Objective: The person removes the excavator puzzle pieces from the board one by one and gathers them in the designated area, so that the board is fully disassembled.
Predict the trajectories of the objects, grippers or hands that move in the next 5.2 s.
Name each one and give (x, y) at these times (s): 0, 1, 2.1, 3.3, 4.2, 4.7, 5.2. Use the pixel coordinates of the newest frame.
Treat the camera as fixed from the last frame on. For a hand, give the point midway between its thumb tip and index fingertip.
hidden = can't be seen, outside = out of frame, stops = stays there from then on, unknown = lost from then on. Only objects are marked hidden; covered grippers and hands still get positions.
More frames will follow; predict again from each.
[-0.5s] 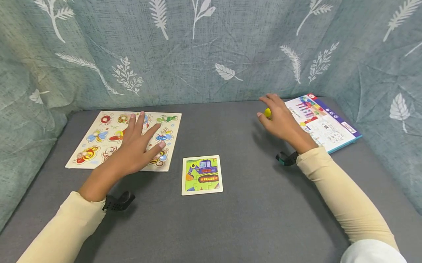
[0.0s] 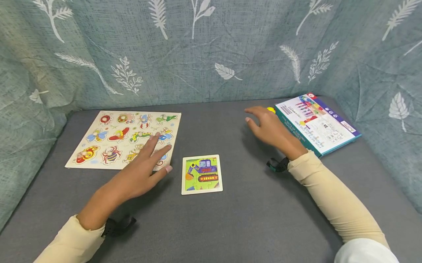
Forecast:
left hand: (165, 156) (186, 200) unknown
right hand: (236, 115) (213, 136) (194, 157) (183, 161) (181, 159) stops

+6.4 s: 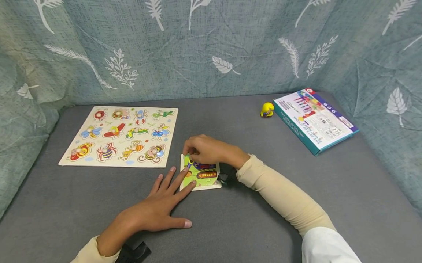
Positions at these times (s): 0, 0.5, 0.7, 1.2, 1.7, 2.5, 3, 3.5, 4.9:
green corner puzzle piece with excavator arm joint: (188, 161) (188, 160) (188, 160) (190, 159) (194, 155) (206, 149) (214, 144) (221, 141) (226, 138)
right hand: (180, 155) (181, 155) (181, 155) (182, 155) (185, 150) (196, 143) (205, 138) (211, 135) (212, 132)

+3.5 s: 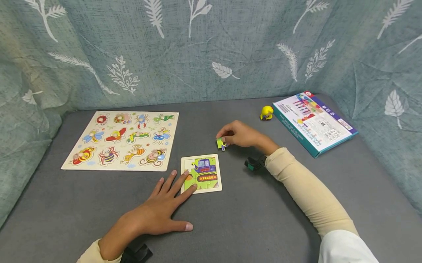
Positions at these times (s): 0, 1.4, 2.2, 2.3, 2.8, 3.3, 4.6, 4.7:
right hand: (212, 139) (213, 135) (202, 142) (201, 142) (194, 147) (191, 152) (184, 159) (183, 159)

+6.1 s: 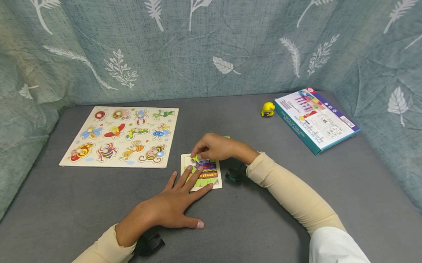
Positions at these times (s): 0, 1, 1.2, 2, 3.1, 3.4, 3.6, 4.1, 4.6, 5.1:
green and blue puzzle piece with cab window: (199, 159) (215, 149) (218, 147) (231, 143) (237, 141) stops
right hand: (188, 157) (203, 144) (206, 142) (220, 137) (227, 136) (228, 134) (228, 133) (226, 130) (220, 130) (212, 133)

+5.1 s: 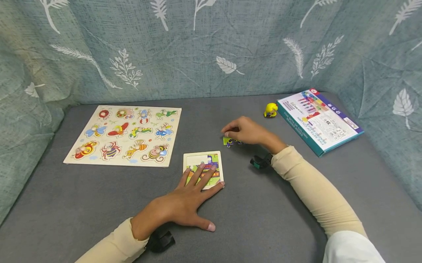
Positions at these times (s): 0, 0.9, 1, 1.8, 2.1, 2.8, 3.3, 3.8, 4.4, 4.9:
right hand: (215, 133) (204, 140) (203, 141) (199, 148) (198, 148) (196, 152) (194, 153) (194, 148) stops

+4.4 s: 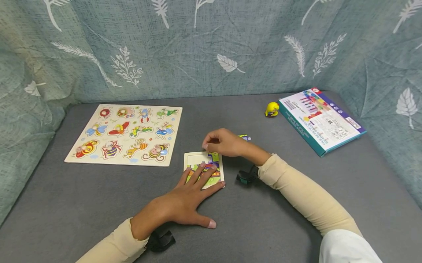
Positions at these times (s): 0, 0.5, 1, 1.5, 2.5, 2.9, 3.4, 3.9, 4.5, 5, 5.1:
green and purple corner puzzle piece with cab rear: (214, 157) (213, 157) (213, 159) (211, 159) (228, 152) (237, 147) (249, 145) (253, 141) (256, 140) stops
right hand: (196, 148) (196, 149) (198, 152) (199, 156) (216, 147) (225, 142) (235, 141) (240, 137) (243, 134) stops

